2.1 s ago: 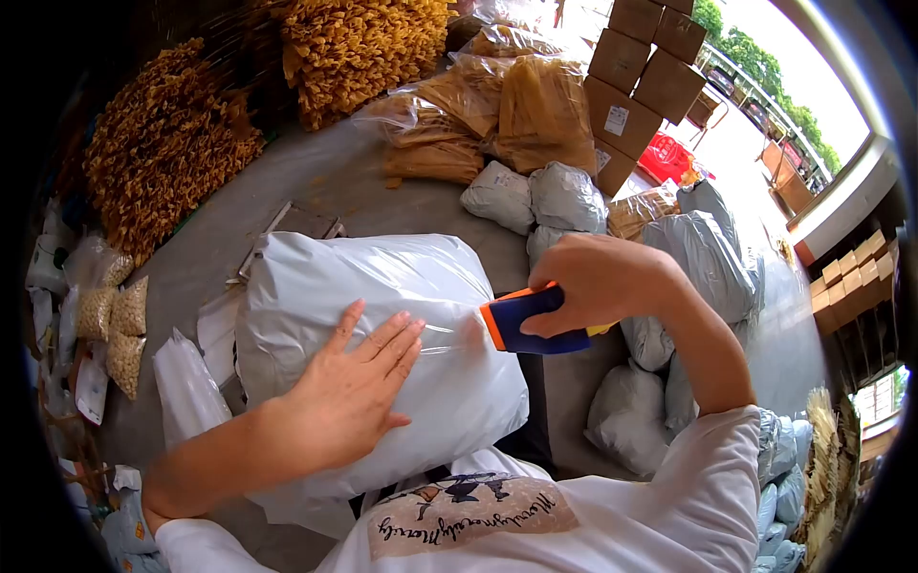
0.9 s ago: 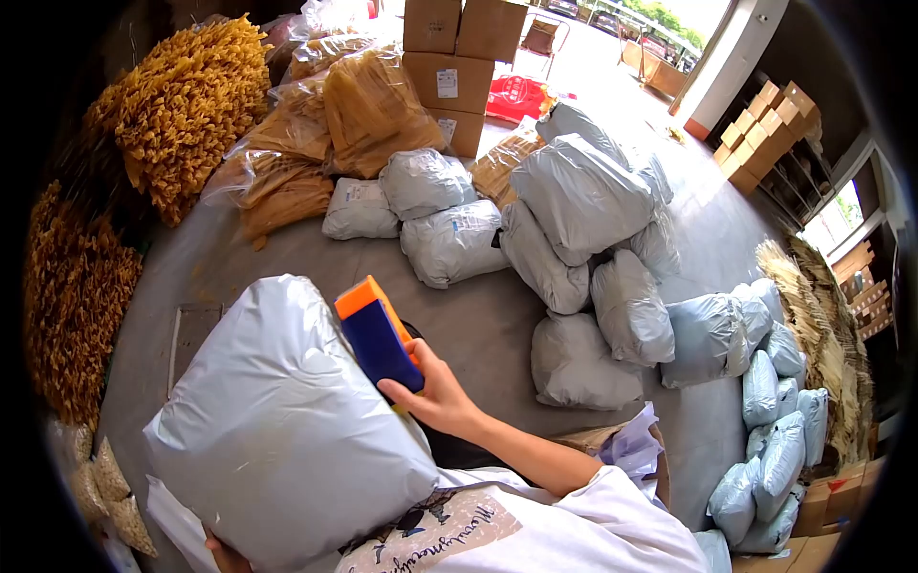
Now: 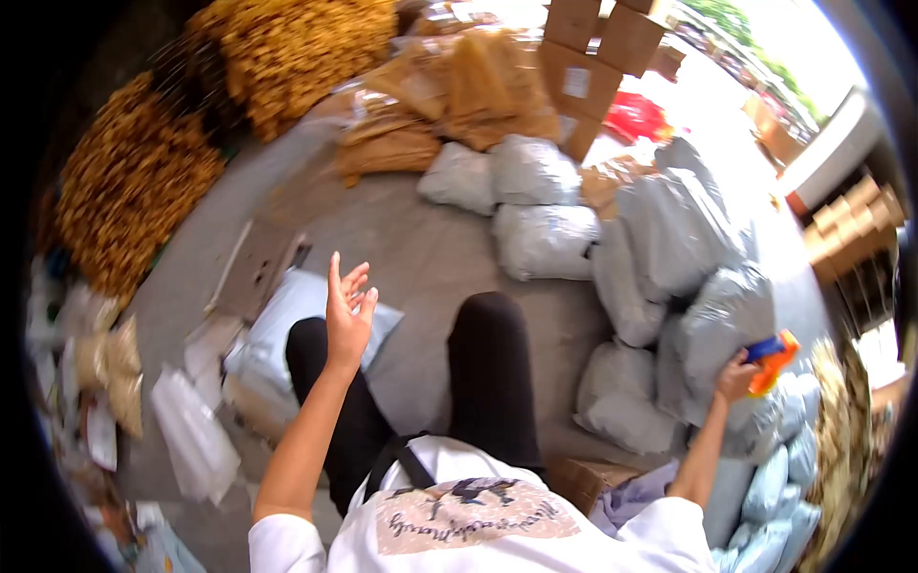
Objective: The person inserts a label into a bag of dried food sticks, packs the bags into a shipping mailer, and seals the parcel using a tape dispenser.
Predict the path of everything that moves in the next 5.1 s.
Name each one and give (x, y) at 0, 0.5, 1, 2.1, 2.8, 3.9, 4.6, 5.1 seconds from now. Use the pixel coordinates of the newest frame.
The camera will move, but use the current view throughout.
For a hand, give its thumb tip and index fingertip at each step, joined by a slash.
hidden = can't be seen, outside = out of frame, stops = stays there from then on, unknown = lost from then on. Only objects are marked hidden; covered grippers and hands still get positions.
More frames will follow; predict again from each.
blue and orange tape dispenser: (769, 360) (544, 237) (359, 315) (387, 347) (324, 352) (388, 369) (436, 406) (358, 358)
large grey shipping mailer: (304, 322) (304, 322) (321, 348) (347, 340) (345, 363) (379, 365) (358, 351) (304, 309)
left hand: (376, 294)/(341, 255) (249, 373)/(228, 366) (352, 417)/(324, 425) (394, 394)/(382, 395) (299, 300)/(304, 307) (329, 287)/(328, 298) (406, 427)/(377, 369) (290, 321)/(281, 286)
right hand: (747, 347)/(755, 359) (550, 278)/(558, 254) (367, 338)/(371, 318) (421, 346)/(407, 345) (343, 361)/(350, 363) (403, 366)/(407, 376) (439, 390)/(451, 397) (370, 356)/(374, 361)

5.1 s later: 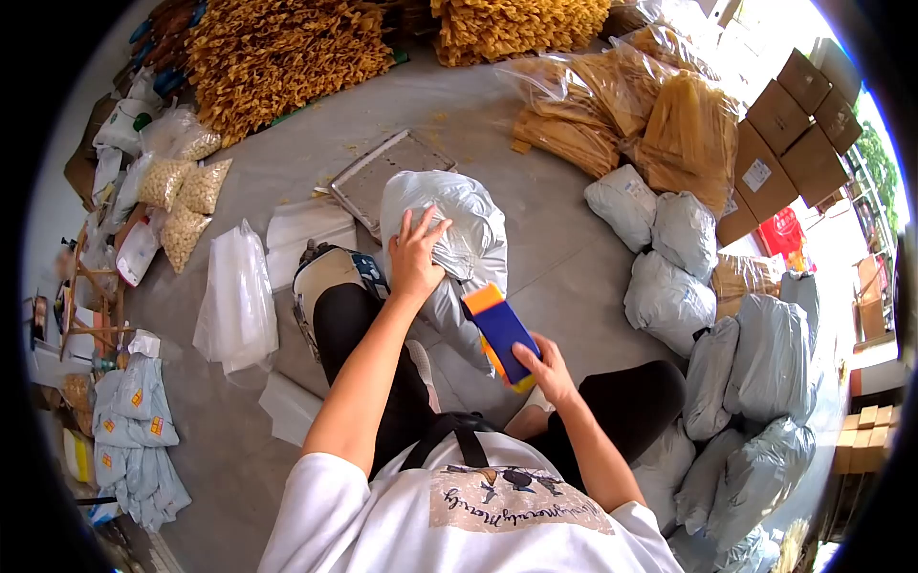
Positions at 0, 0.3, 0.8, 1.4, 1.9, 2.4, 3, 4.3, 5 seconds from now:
blue and orange tape dispenser: (501, 337) (489, 347) (730, 467) (712, 510) (681, 440) (640, 401) (723, 463) (660, 488) (695, 439)
large grey shipping mailer: (448, 251) (450, 252) (528, 387) (544, 392) (522, 443) (446, 356) (527, 260) (496, 415) (471, 414)
left hand: (437, 259)/(448, 222) (434, 256)/(451, 230) (406, 245)/(522, 256) (412, 284)/(464, 284) (535, 539)/(628, 372) (305, 264)/(336, 230) unknown
right hand: (519, 344)/(511, 345) (498, 348)/(496, 360) (776, 512)/(772, 459) (740, 519)/(732, 495) (743, 478)/(713, 432) (725, 442)/(661, 395) (766, 459)/(768, 416) (672, 514)/(684, 488) (705, 476)/(722, 446)

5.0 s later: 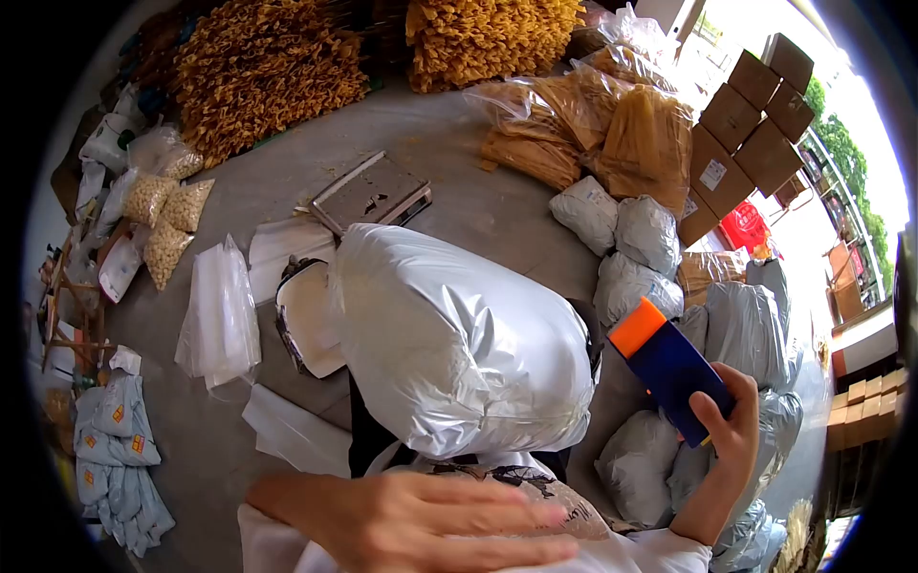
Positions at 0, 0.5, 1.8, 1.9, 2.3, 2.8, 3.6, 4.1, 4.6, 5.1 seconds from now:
blue and orange tape dispenser: (670, 372) (668, 245) (572, 359) (548, 355) (440, 268) (625, 376) (410, 323) (641, 382) (659, 351) (635, 342)
large grey shipping mailer: (462, 341) (444, 325) (469, 319) (462, 313) (458, 312) (454, 318) (457, 345) (459, 332) (447, 334) (434, 331)
left hand: (459, 547)/(489, 528) (371, 239)/(385, 195) (419, 317)/(425, 315) (401, 309)/(408, 305) (351, 281)/(357, 240) (331, 259)/(344, 248) (352, 385)/(343, 272) (432, 397)/(469, 331) (520, 418)/(547, 379) (301, 346)/(303, 313)
right hand: (688, 402)/(698, 379) (750, 235)/(717, 220) (602, 382)/(612, 360) (575, 372)/(587, 355) (429, 267)/(474, 286) (667, 383)/(655, 360) (404, 321)/(435, 317) (653, 399)/(661, 378) (657, 370)/(671, 366) (618, 362)/(627, 360)

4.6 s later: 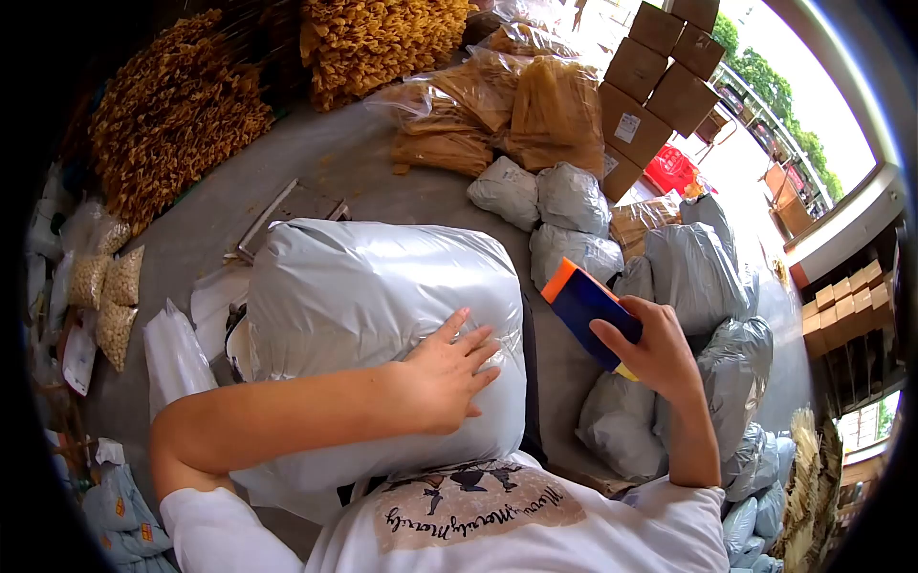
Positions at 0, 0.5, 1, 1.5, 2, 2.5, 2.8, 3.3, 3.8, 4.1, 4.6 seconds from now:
blue and orange tape dispenser: (594, 315) (572, 310) (589, 339) (843, 335) (772, 329) (643, 263) (449, 257) (358, 284) (373, 269) (366, 271) (374, 270)
large grey shipping mailer: (384, 348) (374, 347) (406, 343) (740, 269) (785, 276) (785, 276) hidden hidden hidden hidden hidden
shallow black and white cardboard tray: (240, 344) (240, 344) (240, 344) (240, 344) (240, 344) (240, 344) (240, 344) (240, 344) (272, 358) (289, 341) (343, 288)
left hand: (471, 414)/(490, 369) (251, 395)/(247, 361) (266, 390)/(291, 366) (713, 292)/(675, 210) (539, 290)/(542, 246) (388, 304)/(393, 291) (390, 354)/(392, 342) (250, 404)/(246, 398) (280, 407)/(270, 412) (300, 423)/(290, 412) (305, 358)/(311, 346)
right hand: (596, 335)/(612, 327) (558, 335)/(568, 329) (578, 360)/(585, 357) (837, 338)/(835, 343) (760, 333)/(767, 333) (629, 291)/(638, 281) (454, 300)/(460, 281) (373, 286)/(370, 285) (384, 273)/(384, 268) (374, 273)/(375, 271) (379, 292)/(383, 279)

